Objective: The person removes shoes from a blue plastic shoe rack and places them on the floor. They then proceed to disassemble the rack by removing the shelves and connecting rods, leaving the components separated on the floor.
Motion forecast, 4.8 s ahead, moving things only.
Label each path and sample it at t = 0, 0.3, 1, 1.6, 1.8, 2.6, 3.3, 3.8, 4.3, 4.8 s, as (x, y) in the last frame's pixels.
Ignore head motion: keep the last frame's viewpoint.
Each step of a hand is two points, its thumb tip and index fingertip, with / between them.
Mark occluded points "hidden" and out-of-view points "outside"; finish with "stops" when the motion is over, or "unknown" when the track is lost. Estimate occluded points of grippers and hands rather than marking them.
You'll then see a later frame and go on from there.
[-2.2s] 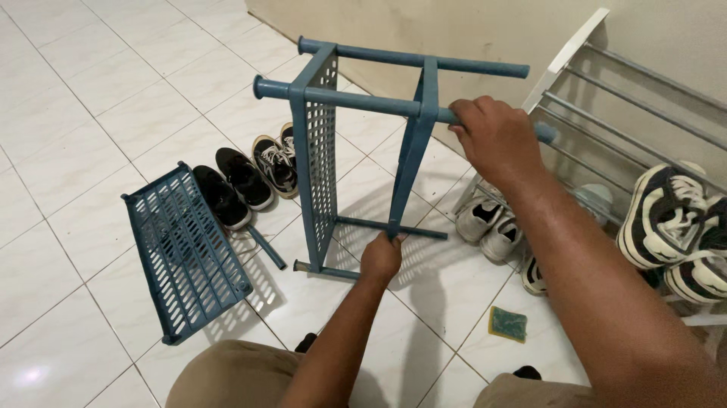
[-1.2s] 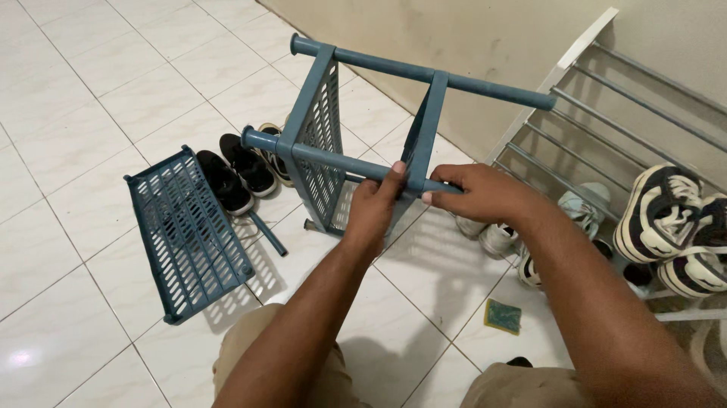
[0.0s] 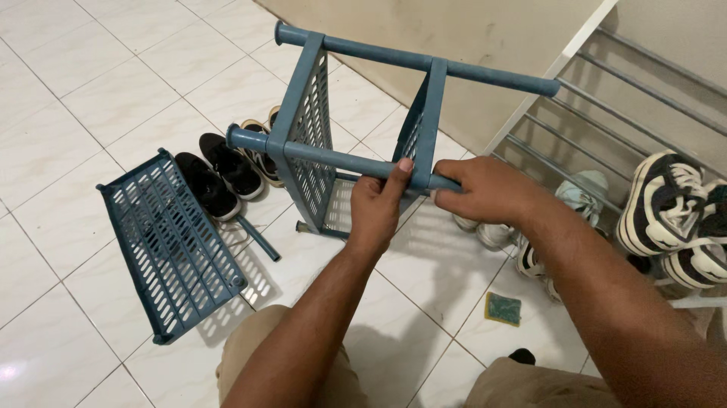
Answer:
right hand: (438, 200)/(446, 194) (436, 208)/(447, 206) (433, 190)/(443, 182) (434, 196)/(444, 183) (436, 187)/(440, 190) (442, 188)/(451, 175) (440, 184)/(442, 182) (440, 187)/(445, 168) (435, 190)/(444, 171) (434, 185)/(445, 186)

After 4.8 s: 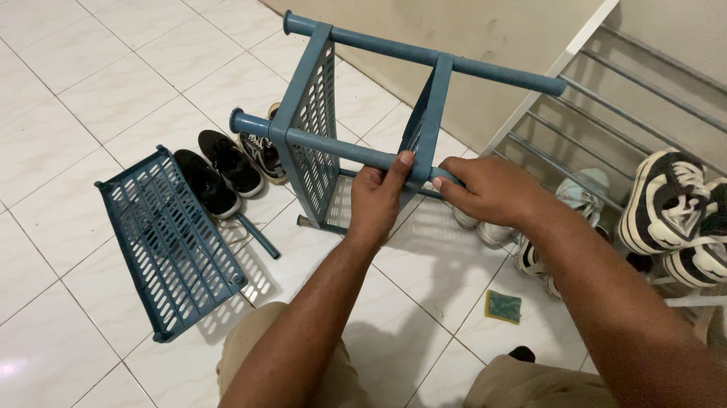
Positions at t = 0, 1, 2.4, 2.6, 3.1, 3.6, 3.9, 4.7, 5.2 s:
blue plastic shoe rack frame: (361, 134) (362, 130) (380, 137) (391, 149) (391, 149) (391, 149) (391, 149) (391, 149) (377, 138)
blue plastic connecting rod: (486, 185) (497, 185) (434, 243) (423, 245) (329, 259) (295, 227) (277, 210) stops
blue plastic connecting rod: (508, 76) (509, 72) (519, 76) (528, 81) (528, 81) (528, 81) (528, 81) (528, 81) (510, 70)
blue plastic connecting rod: (429, 193) (432, 194) (433, 203) (432, 211) (432, 211) (432, 211) (432, 211) (432, 211) (426, 206)
left hand: (406, 155)/(413, 163) (396, 149)/(406, 166) (422, 177)/(419, 154) (410, 181)/(400, 160) (275, 168)/(276, 168) (274, 174)/(277, 177) (276, 172)/(278, 173) (313, 182)/(305, 168) (406, 163)/(398, 115)
right hand: (437, 186)/(448, 187) (441, 188)/(445, 166) (426, 244)/(434, 224) (414, 234)/(418, 219) (335, 267)/(337, 261) (310, 242)/(321, 220) (323, 243)/(328, 228) (436, 182)/(456, 143) (441, 228)/(443, 202)

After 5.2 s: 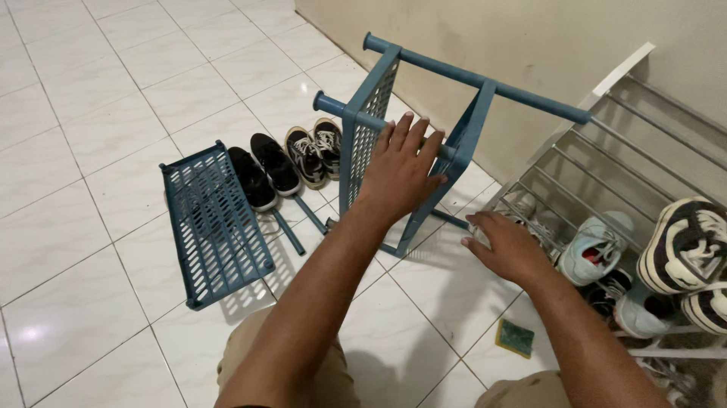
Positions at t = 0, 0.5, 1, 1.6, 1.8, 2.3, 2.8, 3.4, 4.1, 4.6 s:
blue plastic shoe rack frame: (415, 153) (426, 178) (429, 175) (425, 175) (425, 174) (414, 174) (396, 183) (400, 155) stops
blue plastic connecting rod: (542, 103) (565, 118) (564, 114) (563, 111) (562, 109) (560, 112) (554, 164) (516, 204) stops
blue plastic connecting rod: (452, 220) hidden hidden hidden hidden hidden (460, 256) (440, 270) stops
left hand: (439, 175)/(437, 132) (479, 210)/(467, 188) (488, 212)/(482, 191) (489, 214)/(476, 192) (492, 213)/(482, 188) (487, 214)/(449, 187) (453, 200)/(396, 205) (423, 191)/(398, 184) (493, 152)/(474, 159) (494, 152)/(474, 160)
right hand: (464, 242)/(469, 219) (478, 218)/(500, 185) (488, 220)/(522, 169) (486, 221)/(524, 168) (486, 221)/(524, 169) (475, 228)/(515, 168) (559, 185)/(585, 158) (515, 212)/(505, 223) (527, 198)/(507, 219) (517, 205)/(509, 224)

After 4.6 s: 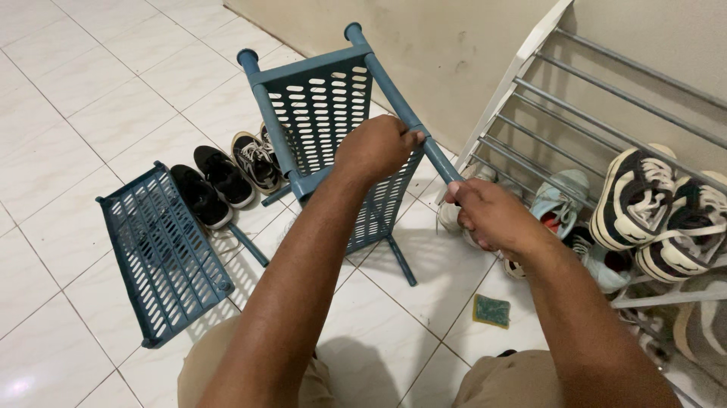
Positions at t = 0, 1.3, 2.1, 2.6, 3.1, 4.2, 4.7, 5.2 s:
blue plastic shoe rack frame: (338, 147) (340, 145) (338, 146) (340, 147) (339, 147) (355, 147) stops
blue plastic connecting rod: (456, 184) (455, 185) (452, 184) (452, 183) (453, 187) (367, 226) (318, 261) (259, 215)
left hand: (421, 135)/(407, 146) (422, 134)/(407, 147) (422, 133)/(405, 147) (422, 135)/(407, 148) (421, 135)/(406, 148) (250, 187)/(254, 183) (222, 189)/(232, 189) (236, 177)/(247, 180)
right hand: (453, 186)/(450, 205) (447, 191)/(459, 199) (445, 193)/(459, 192) (458, 187)/(446, 207) (449, 201)/(469, 205) (365, 255)/(366, 241) (314, 270)/(320, 271) (307, 257)/(311, 255)

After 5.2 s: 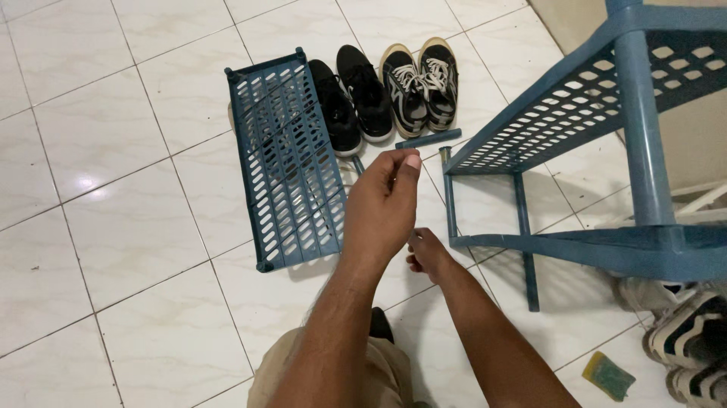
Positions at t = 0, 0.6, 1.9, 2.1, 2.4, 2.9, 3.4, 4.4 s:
blue plastic shoe rack frame: (579, 159) (579, 159) (567, 190) (559, 180) (568, 172) (543, 173) stops
blue plastic connecting rod: (359, 165) (376, 172) stops
blue plastic connecting rod: (530, 281) (530, 281) (594, 349) (595, 338) (590, 335) (590, 328) stops
left hand: (412, 159)/(414, 159) (432, 164)/(431, 163) (581, 180)/(552, 176) (560, 168)/(534, 163) (526, 231)/(507, 205) (509, 226)/(491, 202) stops
right hand: (406, 238)/(407, 235) (408, 243)/(417, 232) (595, 348)/(594, 368) (594, 334)/(587, 351) (586, 332)/(581, 349) (587, 328)/(580, 341) (589, 328)/(587, 349) (588, 331)/(595, 339)

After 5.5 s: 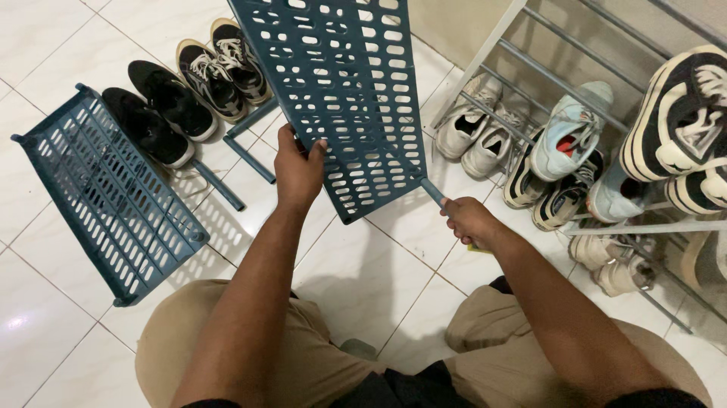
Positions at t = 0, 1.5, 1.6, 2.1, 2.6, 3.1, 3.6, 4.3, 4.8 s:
blue plastic shoe rack frame: (341, 95) (340, 88) (340, 86) (342, 86) (340, 81) (341, 84) stops
left hand: (320, 142)/(300, 126) (320, 137)/(297, 119) (319, 137)/(296, 119) (322, 135)/(298, 116) (322, 137)/(297, 117) (322, 137)/(298, 117) (321, 137)/(298, 118) (321, 135)/(297, 114) (322, 144)/(272, 100)
right hand: (444, 200)/(444, 216) (444, 203)/(456, 214) (442, 207)/(456, 212) (444, 202)/(449, 217) (442, 204)/(452, 221) (444, 209)/(459, 211) (444, 201)/(445, 219) (446, 209)/(463, 206) (451, 207)/(461, 202)

